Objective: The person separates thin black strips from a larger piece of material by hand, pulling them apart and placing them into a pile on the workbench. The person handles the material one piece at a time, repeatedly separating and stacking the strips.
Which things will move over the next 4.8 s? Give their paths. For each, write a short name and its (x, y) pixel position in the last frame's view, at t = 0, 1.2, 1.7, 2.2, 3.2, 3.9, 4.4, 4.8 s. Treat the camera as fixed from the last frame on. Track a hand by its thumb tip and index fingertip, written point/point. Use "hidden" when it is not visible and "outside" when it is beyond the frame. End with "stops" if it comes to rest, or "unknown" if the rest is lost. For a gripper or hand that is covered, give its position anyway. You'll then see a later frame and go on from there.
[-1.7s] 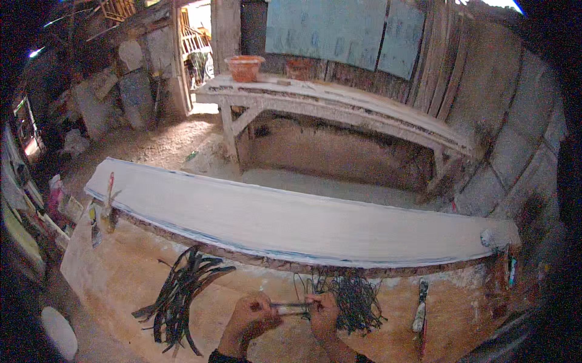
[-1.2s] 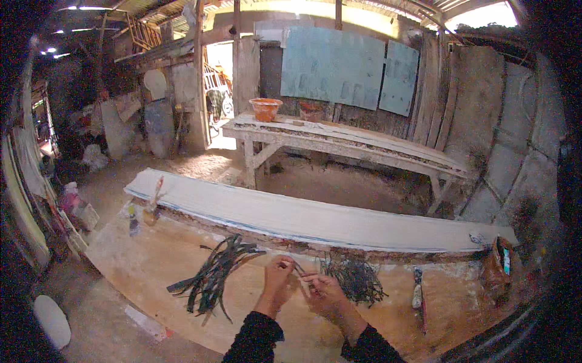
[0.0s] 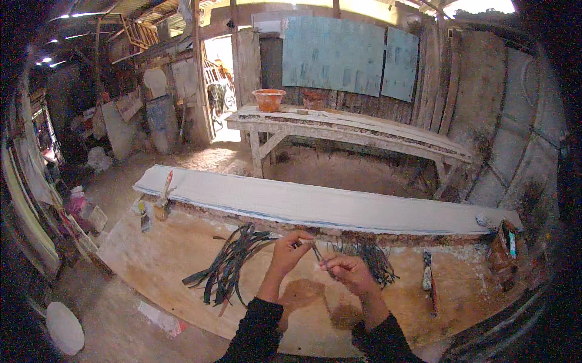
thin black strip: (316, 252) (333, 221) (348, 219) (345, 216) (353, 220) (335, 218) (356, 218) (322, 217)
left hand: (312, 244)/(310, 239) (323, 209)/(316, 206) (335, 218)/(332, 215) (330, 222)/(324, 219) (342, 236)/(338, 231) (326, 209)/(322, 208) (345, 235)/(342, 230) (313, 199)/(308, 199)
right hand: (329, 270)/(323, 266) (346, 238)/(342, 233) (355, 228)/(360, 223) (358, 212)/(359, 208) (360, 206)/(361, 201) (342, 233)/(345, 227) (360, 206)/(364, 201) (330, 238)/(331, 235)

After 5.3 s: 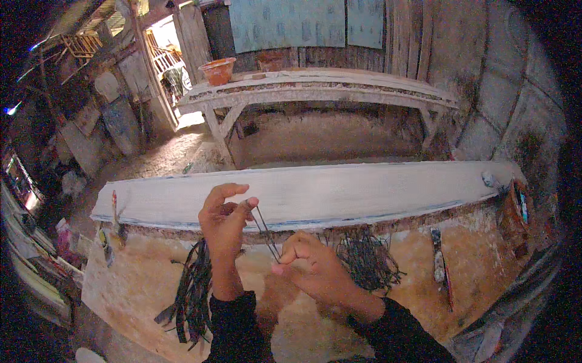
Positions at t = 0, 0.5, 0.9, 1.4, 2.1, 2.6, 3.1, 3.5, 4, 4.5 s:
thin black strip: (266, 233) (265, 242) (275, 280) (300, 317) (312, 325) hidden hidden hidden hidden hidden
wide black strip: hidden hidden hidden hidden hidden (205, 265) (300, 292) stops
left hand: (252, 198)/(247, 196) (241, 206)/(241, 214) (252, 241)/(259, 246) (288, 297)/(287, 302) (267, 294)/(266, 291) (216, 282)/(209, 274) (300, 289)/(300, 286) (300, 292)/(298, 289) (293, 288)/(299, 292) (295, 291)/(298, 293)
right hand: (273, 270)/(282, 266) (286, 268)/(289, 259) (285, 316)/(288, 312) (307, 330)/(307, 319) (324, 341)/(323, 345) (374, 268)/(389, 252) (304, 294)/(305, 282) (307, 291)/(309, 284) (306, 291)/(305, 285) (302, 296)/(303, 288)

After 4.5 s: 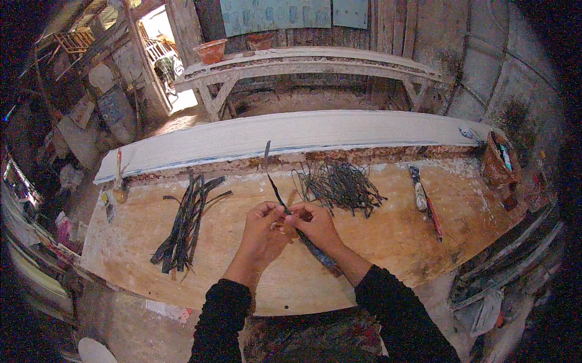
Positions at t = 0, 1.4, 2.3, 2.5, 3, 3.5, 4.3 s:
wide black strip: (287, 212) (293, 220) (292, 217) (290, 213) (295, 224) (295, 227) (280, 219)
left hand: (280, 206)/(283, 210) (290, 222)/(290, 215) (285, 217)/(287, 213) (284, 217)/(285, 216) (288, 231)/(285, 229) (287, 233)/(287, 229) (275, 209)/(275, 213)
right hand: (288, 219)/(290, 212) (293, 219)/(299, 218) (296, 209)/(298, 216) (293, 216)/(296, 216) (307, 220)/(304, 217) (303, 220)/(303, 216) (288, 232)/(289, 219)

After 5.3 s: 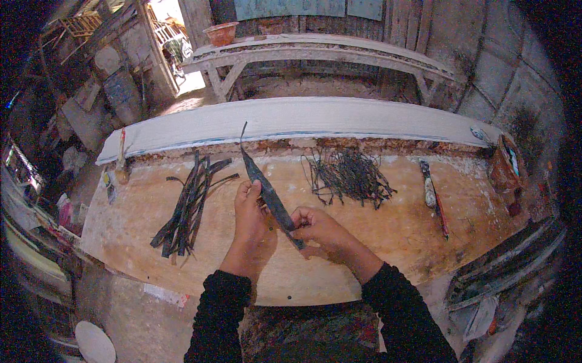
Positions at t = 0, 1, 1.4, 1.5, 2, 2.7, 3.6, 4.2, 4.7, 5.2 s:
wide black strip: (269, 196) (285, 194) (291, 199) (294, 199) (297, 201) (299, 207) (121, 213) (296, 201) stops
thin black strip: hidden hidden hidden hidden hidden hidden (309, 211) (274, 190) stops
left hand: (257, 183)/(258, 185) (283, 195)/(283, 187) (299, 204)/(296, 200) (301, 206)/(298, 201) (302, 206)/(300, 204) (302, 212)/(305, 208) (103, 196)/(113, 184) (301, 204)/(301, 199) (300, 205)/(298, 201) (299, 207)/(301, 206)
right hand: (292, 237)/(291, 229) (290, 226)/(291, 226) (301, 205)/(300, 204) (302, 205)/(302, 204) (304, 210)/(305, 211) (302, 217)/(309, 215) (308, 217)/(314, 215) (303, 199)/(302, 200) (305, 204)/(307, 207) (307, 208)/(312, 209)

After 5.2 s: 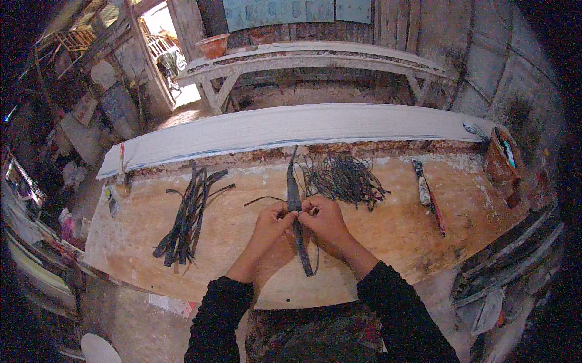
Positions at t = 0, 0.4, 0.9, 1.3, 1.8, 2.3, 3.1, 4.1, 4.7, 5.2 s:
wide black strip: (295, 209) (296, 209) (215, 214) (162, 219) (290, 209) (295, 211) (295, 207) (193, 192) (270, 197) (253, 193)
thin black strip: hidden hidden (291, 227) (304, 211) (300, 199) stops
left hand: (294, 213)/(296, 212) (296, 215)/(299, 212) (181, 201)/(187, 193) (144, 204)/(148, 201) (290, 210)/(292, 207) (294, 213)/(293, 211) (295, 216)/(294, 216) (183, 194)/(189, 191) (269, 208)/(269, 203) (254, 198)/(254, 193)
right hand: (302, 213)/(307, 215) (297, 217)/(306, 216) (301, 226)/(305, 226) (306, 221)/(310, 219) (303, 202)/(303, 203) (298, 212)/(300, 214) (295, 216)/(305, 216) (308, 215)/(311, 210) (331, 175)/(303, 193) (312, 195)/(307, 193)

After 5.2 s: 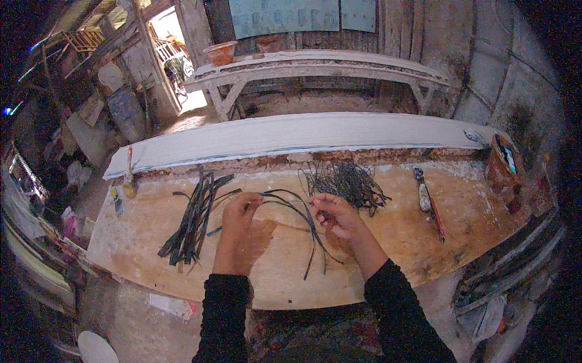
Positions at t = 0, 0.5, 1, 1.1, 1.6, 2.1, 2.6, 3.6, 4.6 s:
wide black strip: (258, 197) (269, 212) (251, 191) (271, 190) (302, 201) (303, 199) (302, 195) (293, 193) (297, 193)
left hand: (259, 202)/(259, 197) (228, 193)/(227, 190) (246, 199)/(244, 198) (268, 203)/(268, 203) (302, 207)/(303, 206) (302, 205)/(303, 204) (303, 207)/(305, 207) (298, 201)/(297, 206) (299, 204)/(293, 204)
right hand: (315, 200)/(310, 198) (305, 235)/(304, 231) (328, 196)/(326, 194) (322, 194)/(321, 193) (310, 206)/(311, 206) (307, 208)/(310, 209) (306, 209)/(311, 208) (308, 208)/(308, 207) (307, 205)/(306, 208)

